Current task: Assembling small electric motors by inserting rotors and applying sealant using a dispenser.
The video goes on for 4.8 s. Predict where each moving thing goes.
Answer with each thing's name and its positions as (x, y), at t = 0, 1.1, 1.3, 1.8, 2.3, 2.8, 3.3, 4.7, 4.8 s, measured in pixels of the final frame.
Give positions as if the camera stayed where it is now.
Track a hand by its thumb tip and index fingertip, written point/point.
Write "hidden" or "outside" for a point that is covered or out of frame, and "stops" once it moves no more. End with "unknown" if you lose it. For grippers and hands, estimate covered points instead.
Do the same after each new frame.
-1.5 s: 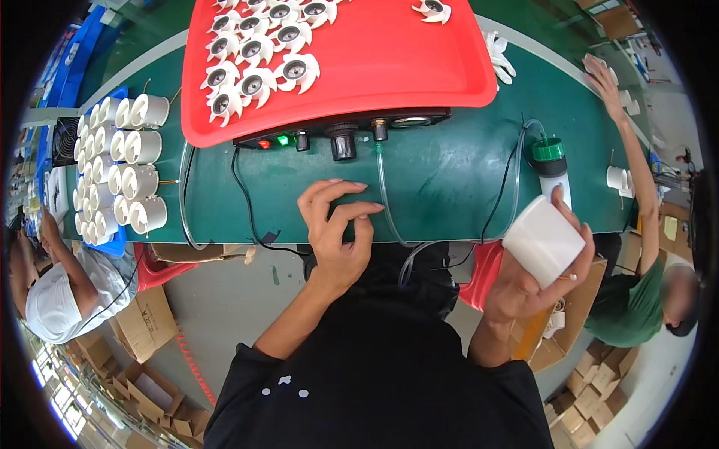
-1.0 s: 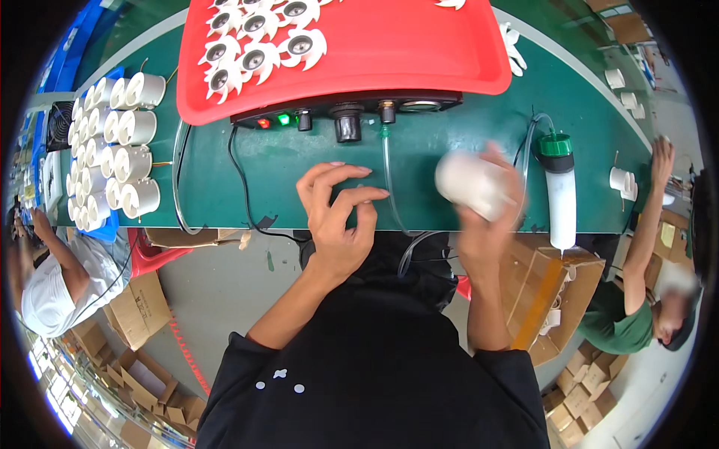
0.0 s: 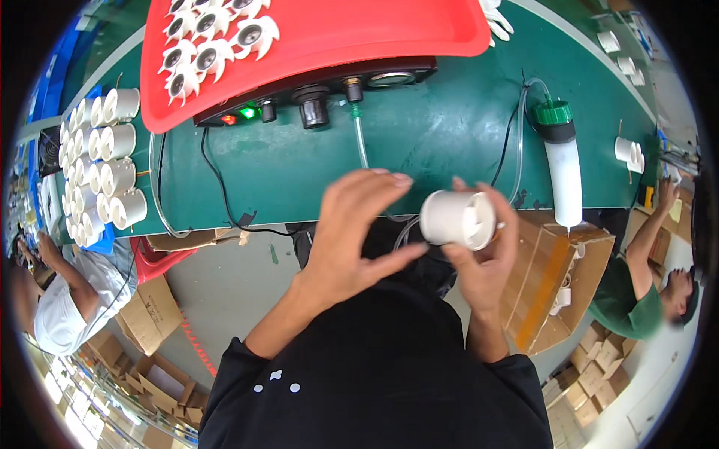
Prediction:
white cylindrical motor housing with fan: (457, 219) (414, 239) (410, 234) (352, 206) (306, 175) (314, 184) (325, 181) (410, 215) (436, 223)
white work glove: (495, 19) (495, 19) (495, 19) (495, 19) (495, 19) (494, 82) (457, 98) (486, 36) (486, 36)
left hand: (409, 239)/(407, 184) (404, 249)/(424, 205) (399, 251)/(419, 201) (383, 227)/(348, 162) (337, 186)/(291, 142) (347, 196)/(299, 147) (356, 201)/(315, 146) (406, 238)/(399, 165) (414, 255)/(426, 178)
right hand: (438, 248)/(482, 184) (426, 257)/(440, 250) (448, 279)/(461, 273) (437, 211)/(445, 180) (518, 74)/(520, 62) (507, 109)/(508, 91) (462, 129)/(470, 111) (404, 249)/(425, 174) (431, 238)/(442, 184)

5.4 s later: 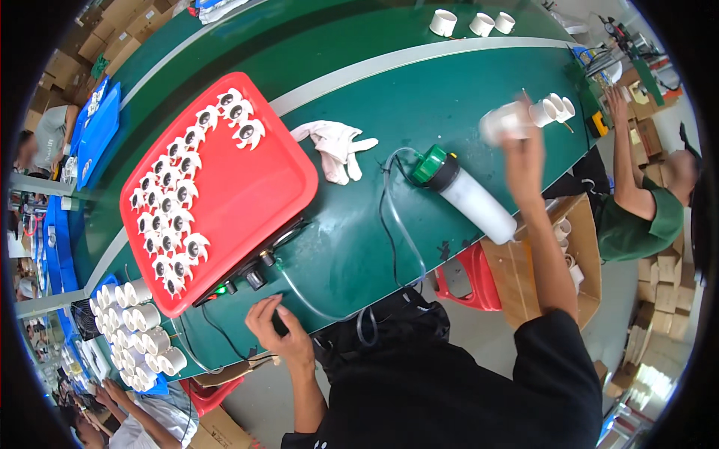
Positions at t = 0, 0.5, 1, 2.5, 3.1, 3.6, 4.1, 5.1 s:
white cylindrical motor housing with fan: (506, 123) (484, 154) (486, 155) (327, 311) (328, 312) (338, 313) (337, 314) (342, 320)
left hand: (281, 307)/(277, 299) (278, 310)/(273, 303) (280, 305)/(276, 298) (337, 319)/(316, 285) (343, 319)/(322, 288) (346, 320)/(326, 291) (349, 320)/(329, 291) (354, 324)/(332, 296)
right hand: (501, 130)/(521, 98) (476, 169)/(487, 134) (481, 169)/(489, 134) (350, 337)/(334, 308) (349, 336)/(366, 330) (356, 332)/(367, 323) (356, 333)/(355, 319) (361, 338)/(353, 324)

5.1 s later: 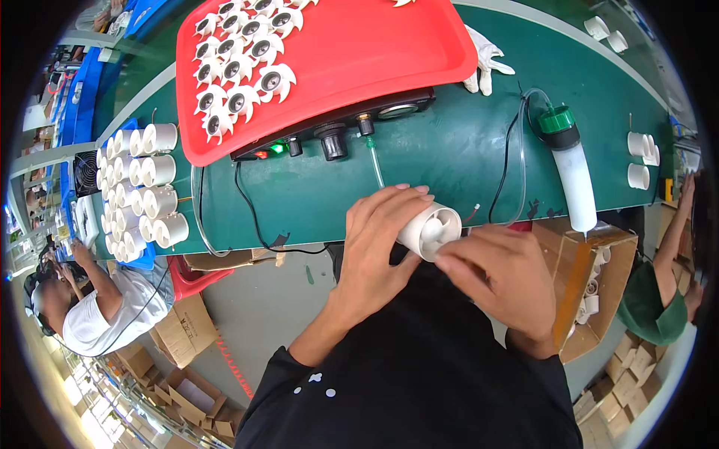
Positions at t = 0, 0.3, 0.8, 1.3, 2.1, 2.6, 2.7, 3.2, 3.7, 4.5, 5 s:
white cylindrical motor housing with fan: (430, 230) (426, 225) (262, 221) (89, 158) (139, 114) stops
left hand: (422, 244)/(428, 197) (418, 238)/(418, 193) (295, 224)/(234, 204) (107, 135)/(86, 147) (221, 190)/(229, 188) (301, 224)/(305, 223) (298, 217)/(301, 217) (285, 199)/(250, 189) (284, 149)/(265, 124) (276, 162)/(277, 137) (298, 148)/(292, 116)
right hand: (443, 262)/(442, 241) (441, 253)/(441, 234) (497, 195)/(492, 182) (456, 214)/(456, 206) (566, 189)/(563, 176) (637, 165)/(648, 163) (639, 161)/(653, 157) (651, 177)/(660, 171) (640, 165)/(646, 161) (643, 166)/(648, 162) (664, 158)/(664, 153)

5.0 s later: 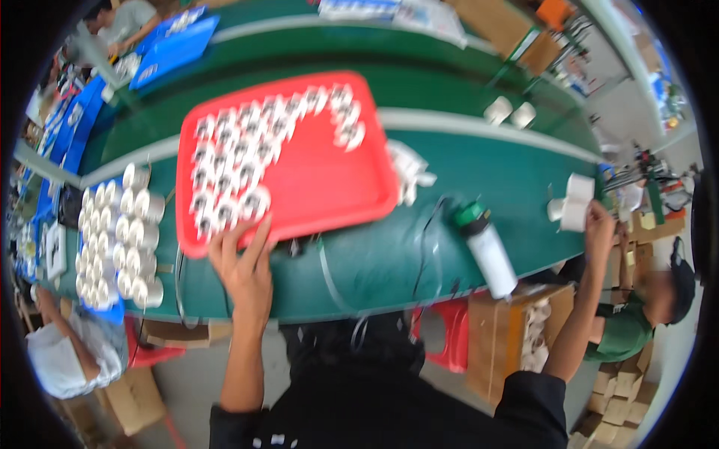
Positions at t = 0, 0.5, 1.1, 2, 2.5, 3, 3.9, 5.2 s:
white sealant dispenser with green cap: (485, 249) (485, 249) (480, 242) (437, 259) (428, 262) (432, 266) (417, 231) (412, 232)
white cylindrical motor housing: (573, 220) (362, 287) (355, 287) (350, 285) stops
white cylindrical motor housing: (580, 189) (368, 252) (354, 248) stops
white cylindrical motor housing: hidden (402, 260) (388, 270) stops
left hand: (267, 246)/(266, 221) (352, 309)/(326, 270) (355, 309)/(339, 274) (375, 302)/(355, 266) unknown
right hand: (581, 209)/(580, 204) (381, 281)/(378, 264) (466, 252)/(493, 216) (501, 277)/(472, 188) (493, 284)/(465, 196) (516, 297)/(478, 186) (517, 236)/(445, 185) (494, 206)/(450, 159)

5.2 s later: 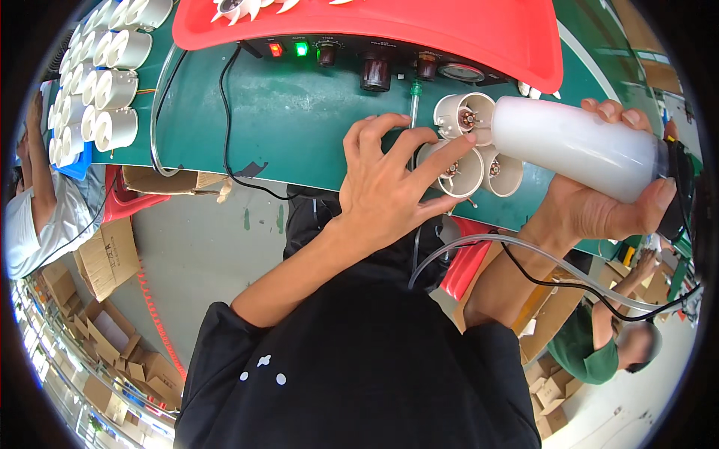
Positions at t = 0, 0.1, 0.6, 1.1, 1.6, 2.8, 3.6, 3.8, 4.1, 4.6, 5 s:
white sealant dispenser with green cap: (586, 154) (587, 155) (610, 215) (597, 214) (596, 213) (571, 184) (573, 213) stops
white cylindrical motor housing: (455, 168) (455, 168) (455, 168) (455, 168) (455, 168) (371, 130) (361, 138) (360, 141) (337, 129) (330, 162) (371, 162)
white fan rotor: hidden hidden hidden hidden hidden outside outside outside (358, 130) (332, 160) (371, 160)
right hand: (665, 201)/(637, 108) (665, 198)/(646, 110) (662, 302)/(679, 198) (652, 290)/(641, 196) (651, 291)/(640, 195) (555, 171)/(593, 161) outside outside (417, 123)/(421, 121) (380, 178)/(393, 164) (450, 189)/(483, 214)

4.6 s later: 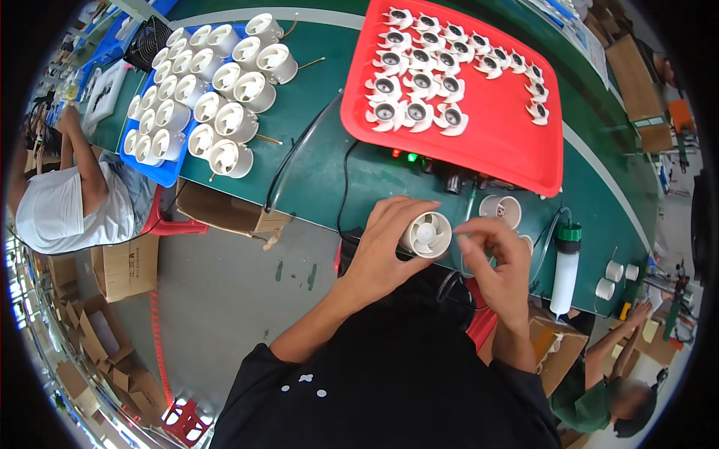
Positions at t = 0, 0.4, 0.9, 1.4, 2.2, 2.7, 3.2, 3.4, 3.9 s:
white cylindrical motor housing: (427, 235) (443, 235) (289, 186) (269, 64) (279, 40) stops
white cylindrical motor housing: (500, 211) (500, 211) (500, 211) (500, 211) (500, 211) (500, 211) (476, 225) (482, 236) (473, 238)
white fan rotor: (428, 233) (447, 235) (286, 186) (267, 60) (276, 34) stops
white fan rotor: (490, 66) (490, 66) (490, 66) (490, 66) (490, 66) (497, 87) (537, 197) (493, 238) (478, 239)
left hand: (432, 256)/(436, 206) (446, 255)/(447, 205) (327, 197)/(273, 163) (295, 72)/(255, 47) (451, 186)/(459, 163) (487, 230)/(489, 188) (473, 244)/(472, 202) (470, 254)/(480, 209) (460, 256)/(475, 213)
right hand: (456, 246)/(462, 239) (493, 253)/(508, 267) (507, 241)/(497, 260) (498, 240)/(491, 261) (490, 93)/(489, 81) (497, 115)/(497, 105) (540, 214)/(541, 207) (507, 236)/(503, 233) (486, 230)/(488, 230)

